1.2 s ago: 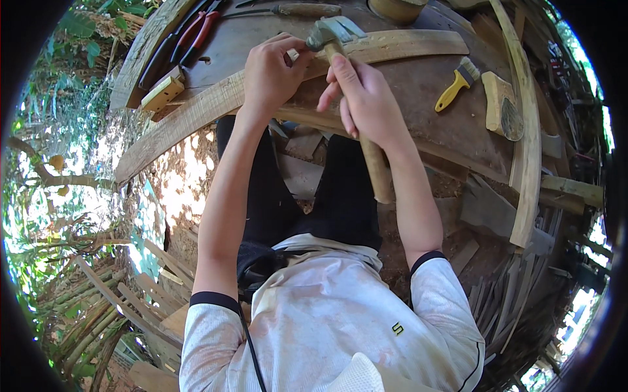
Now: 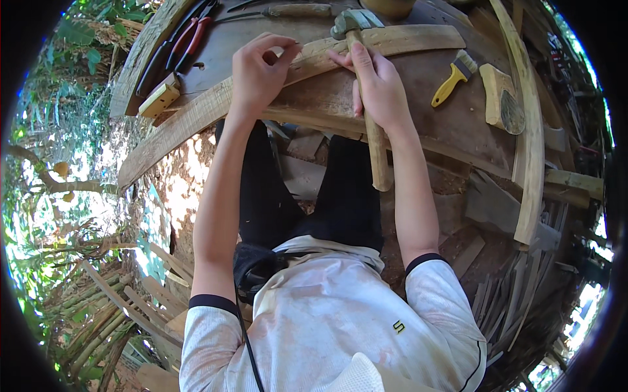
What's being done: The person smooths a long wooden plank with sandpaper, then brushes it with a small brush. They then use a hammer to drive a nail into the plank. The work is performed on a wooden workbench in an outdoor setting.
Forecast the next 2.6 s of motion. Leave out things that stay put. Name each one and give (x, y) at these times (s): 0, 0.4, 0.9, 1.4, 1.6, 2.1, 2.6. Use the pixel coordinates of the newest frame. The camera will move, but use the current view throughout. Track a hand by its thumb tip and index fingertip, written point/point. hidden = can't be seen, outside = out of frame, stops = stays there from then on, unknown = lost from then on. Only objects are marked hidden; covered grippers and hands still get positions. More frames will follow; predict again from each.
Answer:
claw hammer with wooden handle: (369, 96) (369, 97) (370, 96) (354, 96) (354, 98) (355, 100) (369, 100)
right hand: (358, 42)/(348, 67) (358, 44)/(345, 68) (359, 43)/(347, 67) (341, 50)/(329, 80) (337, 50)/(327, 82) (338, 51)/(325, 80) (357, 48)/(340, 65)

